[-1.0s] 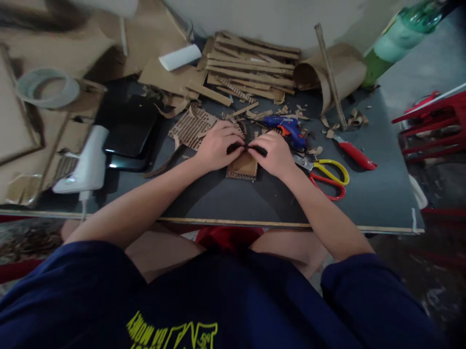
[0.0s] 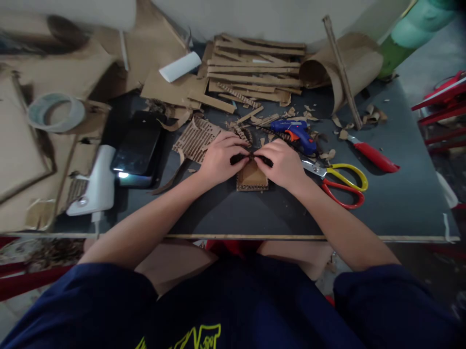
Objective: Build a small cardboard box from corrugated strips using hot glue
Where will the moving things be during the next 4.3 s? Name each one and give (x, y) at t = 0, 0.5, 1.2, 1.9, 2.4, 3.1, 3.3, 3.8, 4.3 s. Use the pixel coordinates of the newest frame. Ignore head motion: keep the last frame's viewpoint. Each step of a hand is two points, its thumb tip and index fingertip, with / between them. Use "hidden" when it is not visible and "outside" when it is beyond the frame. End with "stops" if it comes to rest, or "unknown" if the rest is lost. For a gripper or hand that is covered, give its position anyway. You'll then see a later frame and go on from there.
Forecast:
small square cardboard box: (252, 174) (252, 173) (250, 165) (250, 162) (249, 166) (252, 170) (254, 172) (254, 175) (254, 176)
left hand: (248, 156)/(249, 154) (245, 155)/(251, 144) (239, 148)/(234, 120) (244, 158)/(234, 165) (245, 161)/(234, 167) (248, 164)/(231, 170) stops
right hand: (256, 157)/(253, 155) (256, 157)/(252, 153) (261, 151)/(255, 145) (259, 153)/(254, 145) (259, 153)/(255, 147) (256, 158)/(255, 150) (252, 160)/(248, 152) (251, 159)/(245, 158) (257, 158)/(252, 147)

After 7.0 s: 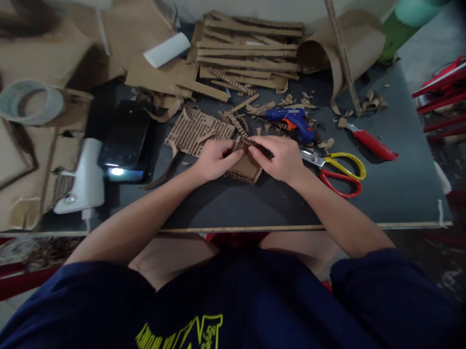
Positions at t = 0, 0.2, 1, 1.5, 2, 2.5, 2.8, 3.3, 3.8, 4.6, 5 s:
small square cardboard box: (246, 163) (246, 163) (243, 149) (247, 154) (249, 155) (252, 159) stops
left hand: (242, 150)/(225, 159) (242, 151)/(225, 160) (234, 140)/(219, 153) (239, 146)/(224, 157) (244, 154)/(227, 161) (244, 153)/(226, 161) (243, 151)/(226, 160) (243, 148)/(237, 140) (242, 148)/(245, 148) (248, 163)/(246, 159) (246, 158)/(244, 155)
right hand: (252, 147)/(247, 139) (253, 148)/(247, 138) (250, 154)/(243, 136) (246, 159)/(237, 138) (248, 160)/(239, 145) (253, 163)/(240, 153) (256, 167)/(244, 157) (254, 173)/(244, 163) (254, 176)/(245, 164) stops

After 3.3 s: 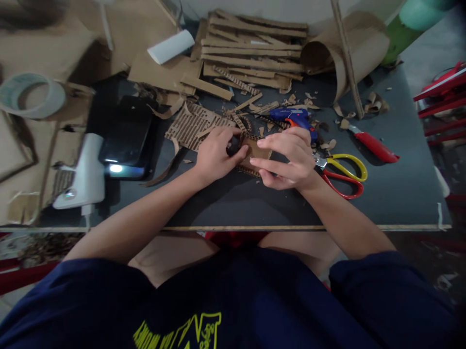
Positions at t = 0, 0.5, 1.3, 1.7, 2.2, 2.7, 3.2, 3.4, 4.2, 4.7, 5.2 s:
left hand: (245, 147)/(239, 139) (245, 147)/(248, 147) (250, 162)/(248, 159) (249, 157)/(247, 155) (249, 152)/(247, 150) (249, 154)/(248, 150) (252, 163)/(251, 158) (251, 162)/(250, 158) (250, 158)/(248, 155) (235, 136)/(231, 152) (232, 123)/(229, 118)
right hand: (256, 172)/(246, 162) (256, 175)/(247, 164) (259, 177)/(252, 164) (258, 176)/(251, 162) (259, 175)/(252, 161) (260, 169)/(251, 157) (258, 171)/(251, 161) (258, 170)/(251, 160) (259, 170)/(252, 160) (256, 168)/(253, 159) (262, 148)/(261, 145)

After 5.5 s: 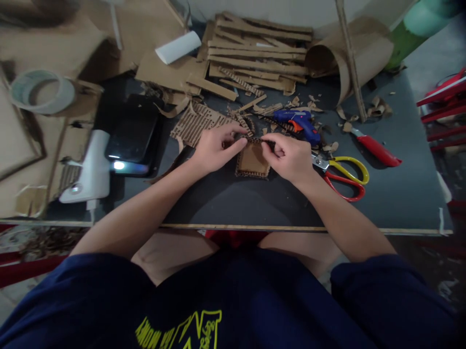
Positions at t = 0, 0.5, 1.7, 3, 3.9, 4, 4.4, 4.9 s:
small square cardboard box: (253, 158) (251, 157) (249, 157) (251, 146) (247, 145) (247, 144) (249, 141) (251, 160)
left hand: (246, 141)/(244, 135) (246, 142)/(235, 150) (244, 142)/(234, 153) (242, 143)/(243, 136) (240, 135)/(239, 133) (240, 133)/(237, 129) (242, 139)/(235, 115) (250, 149)/(250, 125)
right hand: (266, 143)/(261, 140) (273, 137)/(268, 138) (263, 143)/(261, 135) (268, 139)/(264, 131) (269, 145)/(262, 138) (270, 143)/(263, 140) (275, 136)/(268, 133) (282, 133)/(267, 129)

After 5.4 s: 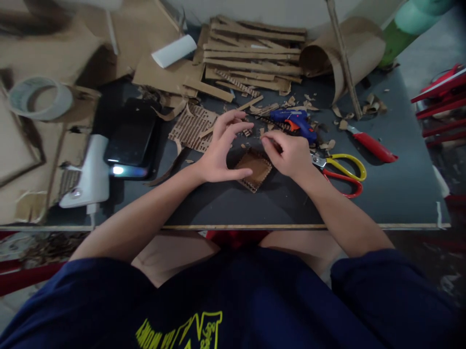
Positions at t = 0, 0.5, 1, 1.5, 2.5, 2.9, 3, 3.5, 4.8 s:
short corrugated cardboard strip: (237, 121) (237, 121) (239, 123) (240, 134) (250, 135) (248, 128) (246, 130) (246, 128) (244, 126)
left hand: (254, 178)/(254, 128) (208, 108)/(210, 106) (241, 138)/(251, 133) (235, 134)/(239, 123) (241, 129)/(253, 130) (253, 145)/(252, 135) (252, 144)/(249, 138) (258, 150)/(248, 142) (260, 149)/(249, 145)
right hand: (263, 142)/(260, 140) (253, 155)/(250, 153) (254, 153)/(249, 151) (257, 145)/(255, 139) (268, 133)/(261, 125) (266, 142)/(266, 118) (260, 147)/(254, 134) (254, 150)/(249, 145) (258, 149)/(257, 150)

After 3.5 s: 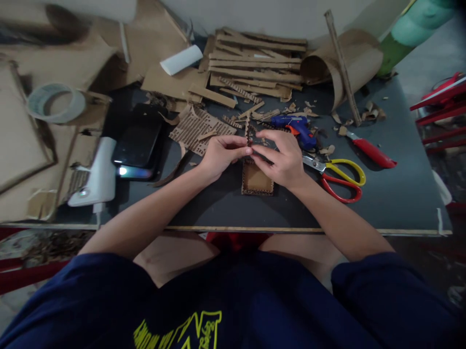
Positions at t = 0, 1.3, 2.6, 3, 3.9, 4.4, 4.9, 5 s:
left hand: (259, 154)/(249, 146) (261, 153)/(250, 149) (258, 156)/(250, 152) (260, 154)/(252, 155) (254, 153)/(245, 155) (250, 151)/(249, 150) stops
right hand: (255, 154)/(250, 149) (259, 153)/(257, 154) (259, 153)/(258, 155) stops

